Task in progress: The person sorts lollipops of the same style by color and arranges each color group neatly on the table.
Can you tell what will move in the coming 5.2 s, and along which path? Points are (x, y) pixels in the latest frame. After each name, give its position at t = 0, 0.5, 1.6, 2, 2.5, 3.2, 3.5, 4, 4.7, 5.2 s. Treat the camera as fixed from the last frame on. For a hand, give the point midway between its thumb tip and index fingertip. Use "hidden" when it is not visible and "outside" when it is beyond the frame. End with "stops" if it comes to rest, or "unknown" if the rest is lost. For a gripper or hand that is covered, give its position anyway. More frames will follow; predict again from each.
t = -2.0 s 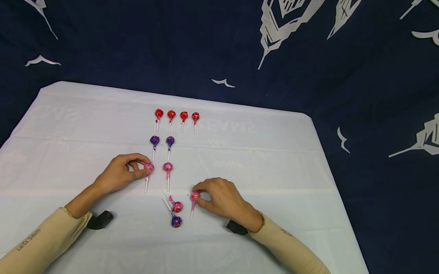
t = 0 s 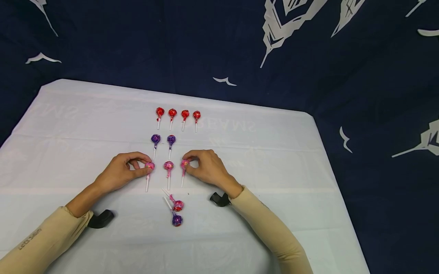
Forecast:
pink lollipop: (175, 202) (175, 202) (175, 202) (175, 202) (176, 203) (176, 203) (177, 203) (177, 202) (186, 202) (197, 204)
right hand: (189, 164) (189, 164) (187, 183) (183, 205) (182, 209) (182, 209) (182, 209) (183, 208) (194, 205) (204, 200)

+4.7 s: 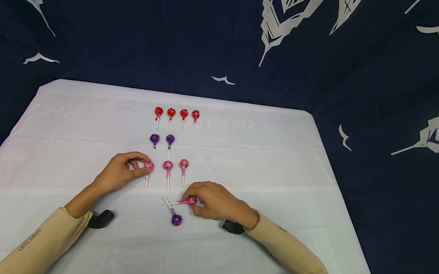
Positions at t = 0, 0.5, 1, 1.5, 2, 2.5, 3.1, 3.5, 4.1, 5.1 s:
pink lollipop: (185, 202) (197, 204) (196, 202) (196, 201) (195, 190) (200, 171) (201, 168) stops
right hand: (193, 205) (203, 199) (196, 200) (196, 199) (197, 186) (201, 167) (203, 164) stops

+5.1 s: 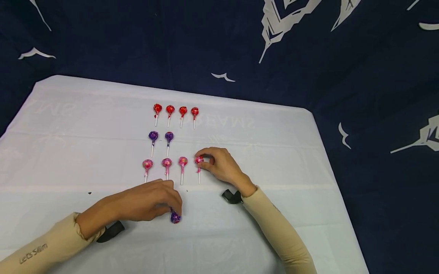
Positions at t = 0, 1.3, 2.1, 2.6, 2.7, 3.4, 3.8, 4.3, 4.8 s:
purple lollipop: (174, 214) (167, 223) (172, 201) (173, 152) (174, 148) (180, 137) stops
left hand: (179, 214) (175, 229) (182, 200) (181, 149) (182, 144) (188, 133) stops

